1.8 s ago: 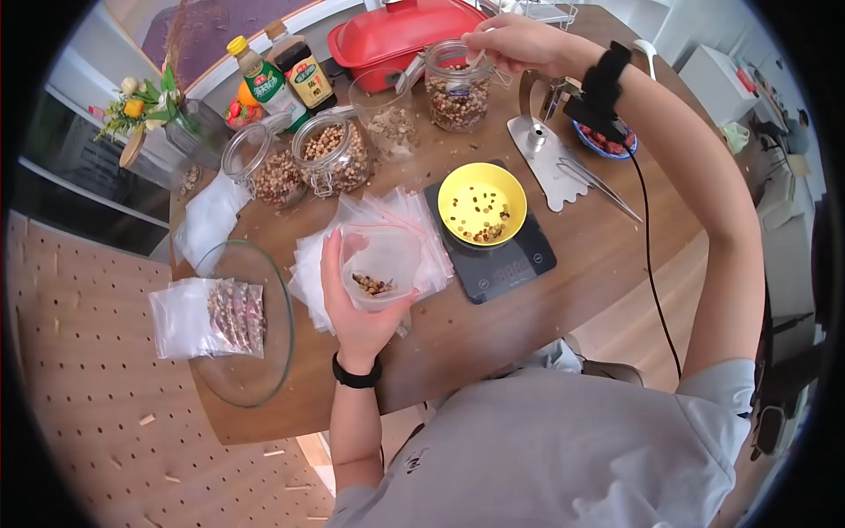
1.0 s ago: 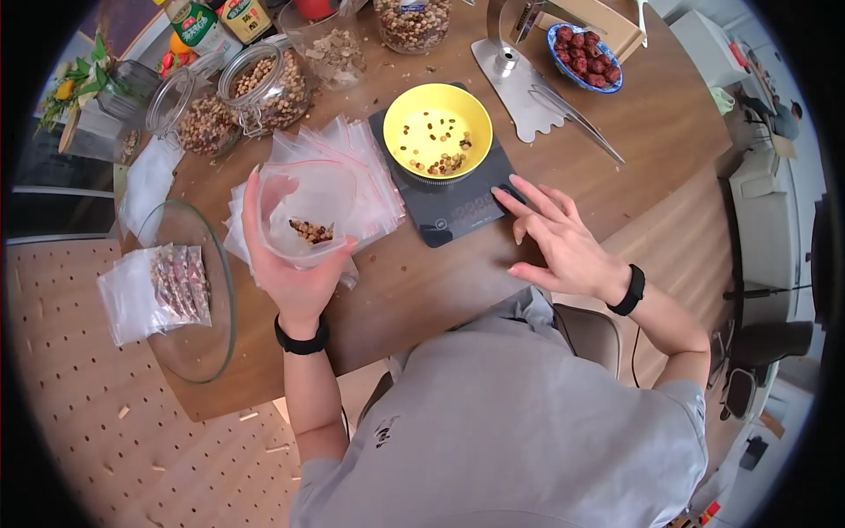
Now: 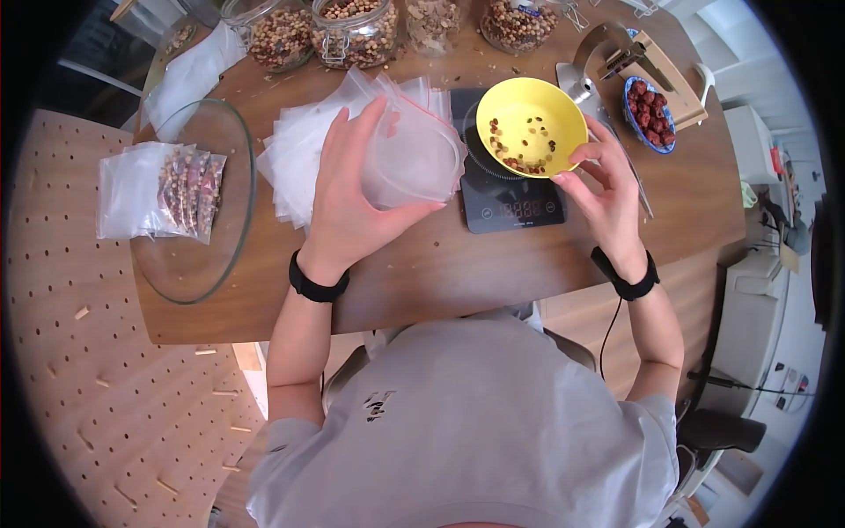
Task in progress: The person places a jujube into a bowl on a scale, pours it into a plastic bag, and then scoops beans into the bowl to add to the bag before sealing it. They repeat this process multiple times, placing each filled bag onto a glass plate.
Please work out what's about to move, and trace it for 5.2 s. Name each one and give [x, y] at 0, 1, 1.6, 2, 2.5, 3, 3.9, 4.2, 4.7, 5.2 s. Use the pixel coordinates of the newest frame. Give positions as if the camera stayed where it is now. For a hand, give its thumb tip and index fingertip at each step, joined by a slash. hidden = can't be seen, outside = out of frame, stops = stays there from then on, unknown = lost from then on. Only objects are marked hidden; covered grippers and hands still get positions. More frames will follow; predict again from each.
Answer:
yellow bowl: [531, 127] [432, 96] [520, 122] [515, 132] stops
clear zip bag of bean mix: [407, 156] [404, 151] [345, 146] [430, 156] [502, 250] [512, 302] [111, 208] [145, 195] stops
left hand: [432, 204]/[385, 100] [428, 204]/[348, 92] [413, 201]/[245, 82] [527, 231]/[294, 86] [479, 287]/[477, 262] [507, 378]/[518, 348] [83, 210]/[97, 198] [109, 203]/[114, 210] [107, 219]/[103, 240] [390, 111]/[391, 85]
right hand: [554, 176]/[572, 158] [487, 190]/[489, 166] [538, 157]/[558, 149] [461, 289]/[491, 183] [552, 237]/[530, 214] [552, 329]/[545, 322] [568, 271]/[557, 271] [584, 269]/[574, 268] [574, 282]/[567, 271] [689, 151]/[691, 141]

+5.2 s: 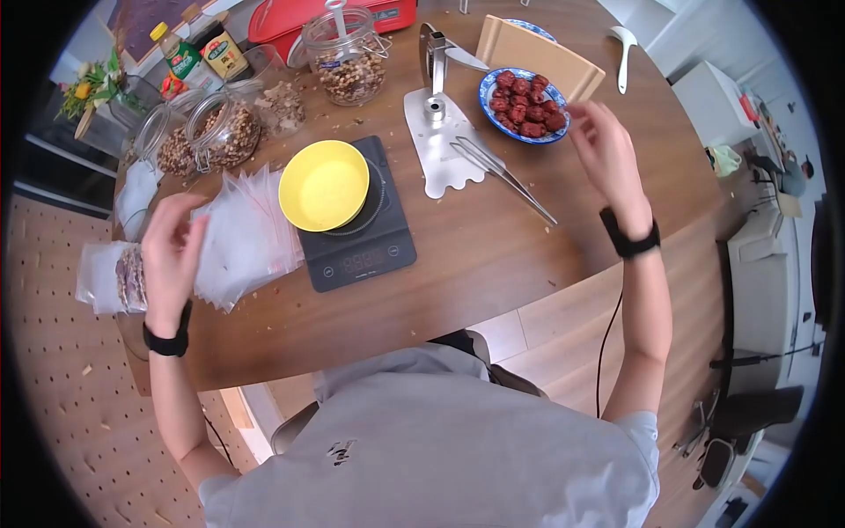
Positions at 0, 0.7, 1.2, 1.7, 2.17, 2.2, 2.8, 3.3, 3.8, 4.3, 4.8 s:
yellow bowl: [323, 186] [323, 186] [323, 186] [323, 186] [323, 186] [323, 186] [323, 186] [290, 209] [232, 233] stops
clear zip bag with red seal line: hidden hidden hidden hidden hidden hidden hidden hidden hidden [230, 248] [243, 235]
dried red jujube: hidden [553, 116] [446, 101] hidden hidden hidden [314, 197] [291, 211] stops
metal lever jujube pitter: [438, 108] [438, 108] [435, 105] [437, 74] [434, 115] [431, 114] [340, 139] stops
left hand: [203, 217]/[198, 199] [334, 155]/[335, 132] [393, 75]/[408, 44] [424, 117]/[474, 87] [434, 115]/[467, 67] [432, 109]/[463, 61] [217, 247]/[211, 218] [281, 267]/[279, 219] [250, 259]/[238, 209] [235, 246]/[201, 192] [260, 248]/[207, 175]
right hand: [569, 125]/[569, 112] [550, 123]/[552, 110] [444, 108]/[451, 101] [431, 91]/[442, 74] [441, 90]/[452, 83] [442, 90]/[454, 83] [323, 204]/[328, 182] [356, 235]/[350, 214] [396, 304]/[397, 277] [325, 322]/[314, 297] [314, 315]/[302, 298]

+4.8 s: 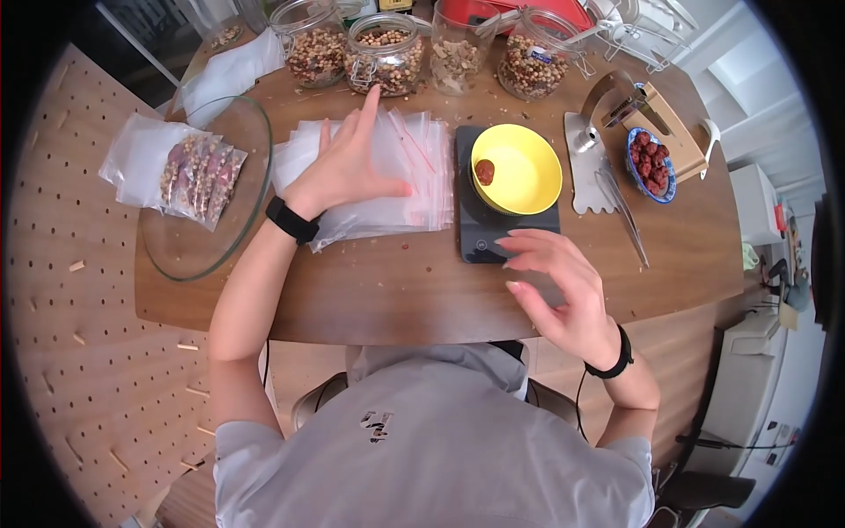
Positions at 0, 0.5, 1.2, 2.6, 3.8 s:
yellow bowl: [516, 169] [516, 169] [516, 169] [467, 108] [525, 167]
clear zip bag with red seal line: [389, 172] [390, 181] [413, 184] [412, 174] [421, 180]
dried red jujube: [485, 172] hidden hidden [467, 132] [374, 224]
left hand: [405, 193]/[371, 89] [406, 209]/[370, 98] [404, 258]/[394, 91] [447, 191]/[435, 90] [438, 206]/[458, 102]
right hand: [512, 284]/[517, 263] [383, 153]/[386, 126] [454, 229]/[409, 162] [508, 189]/[499, 170] [567, 7]/[568, 13]

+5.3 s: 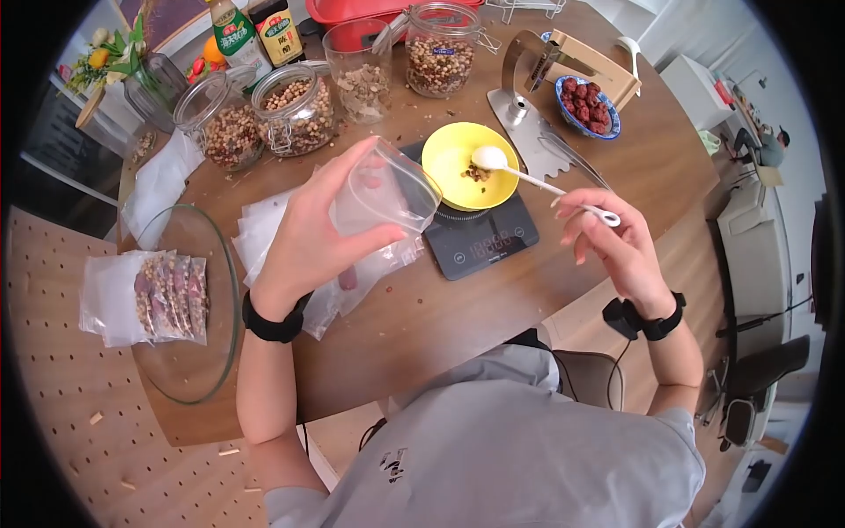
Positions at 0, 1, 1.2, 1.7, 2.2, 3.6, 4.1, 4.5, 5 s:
clear zip bag with red seal line: [376, 218] [358, 218] [364, 215] [373, 217] [362, 221] [342, 221] [343, 215] [370, 239] [374, 239]
white long-handled measuring spoon: [541, 185] [374, 60] [374, 62] [374, 62] [374, 62] [374, 62] [374, 62] [365, 59] [363, 54]
dried red jujube: [347, 277] [332, 278] [337, 272] [350, 270] [327, 279] [318, 271] [319, 274] hidden hidden
left hand: [398, 235]/[373, 139] [386, 231]/[357, 130] [386, 228]/[360, 131] [388, 231]/[365, 136] [388, 233]/[367, 149] [371, 214]/[342, 127] [374, 222]/[348, 132] [408, 251]/[387, 148] [413, 252]/[393, 153]
right hand: [588, 210]/[561, 199] [395, 23]/[393, 31] [533, 84]/[526, 86] [501, 317]/[510, 281] [492, 219]/[501, 190] [501, 199]/[511, 180] [421, 59]/[429, 36] [363, 11]/[370, 22] [363, 25]/[377, 34]

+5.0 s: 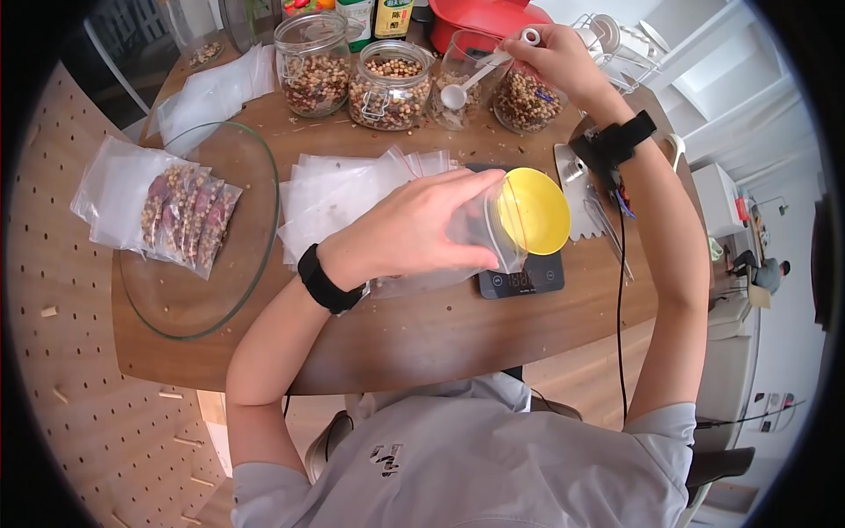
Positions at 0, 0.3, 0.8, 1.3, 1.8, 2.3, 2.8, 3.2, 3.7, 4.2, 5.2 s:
white long-handled measuring spoon: [487, 69] [484, 72] [489, 71] [501, 65] [505, 63] [478, 70] [484, 72] [504, 60] [596, 50] [595, 228] [441, 63]
right hand: [503, 44]/[507, 57] [499, 46]/[503, 59] [503, 42]/[501, 54] [533, 41]/[523, 50] [533, 34]/[527, 45] [487, 39]/[493, 56] [503, 41]/[498, 53] [533, 35]/[525, 45] [655, 55]/[642, 54] [637, 245]/[625, 241] [499, 90]/[502, 67]

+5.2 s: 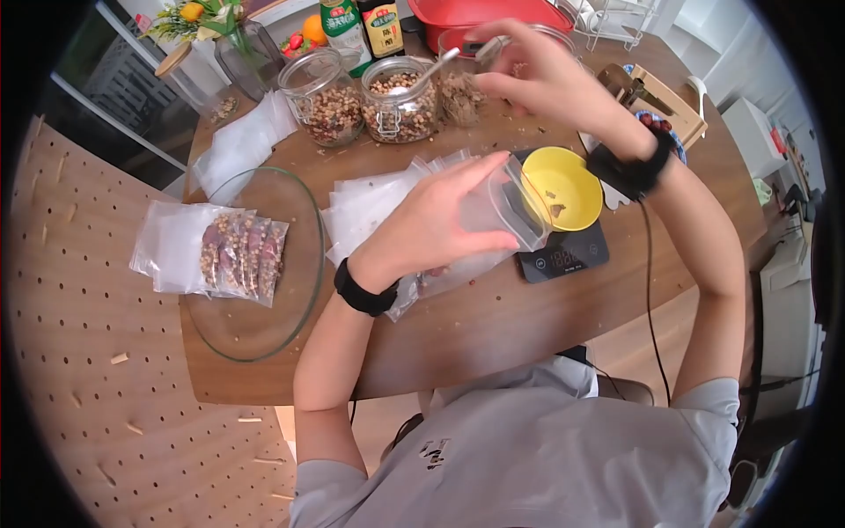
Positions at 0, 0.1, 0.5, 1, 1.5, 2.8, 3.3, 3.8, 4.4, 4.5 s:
yellow bowl: [561, 189] [561, 189] [561, 189] [561, 189] [576, 169] [550, 180] stops
clear zip bag with red seal line: [478, 224] [476, 224] [491, 219] [489, 224] [473, 219] [454, 211] [460, 215] stops
white long-handled measuring spoon: [429, 73] [429, 73] [429, 73] [429, 73] [429, 73] [429, 73] [429, 73] [414, 73] [456, 60] [458, 56]
dried red jujube: [452, 261] [453, 261] [457, 260] [452, 266] [428, 271] [425, 260] [423, 262] [424, 266] stops
left hand: [505, 244]/[506, 150] [502, 242]/[503, 150] [503, 239]/[505, 152] [504, 242]/[505, 155] [503, 230]/[487, 155] [487, 212]/[479, 135] [494, 222]/[489, 145] [497, 224]/[489, 145] [500, 228]/[492, 148] [502, 229]/[494, 148]
right hand: [486, 82]/[484, 59] [535, 98]/[536, 69] [598, 311]/[620, 294] [573, 292]/[587, 263] [593, 218]/[610, 197] [574, 219]/[579, 203] [469, 85]/[464, 56] [432, 38]/[419, 58] [516, 33]/[484, 45] [525, 29]/[490, 39]

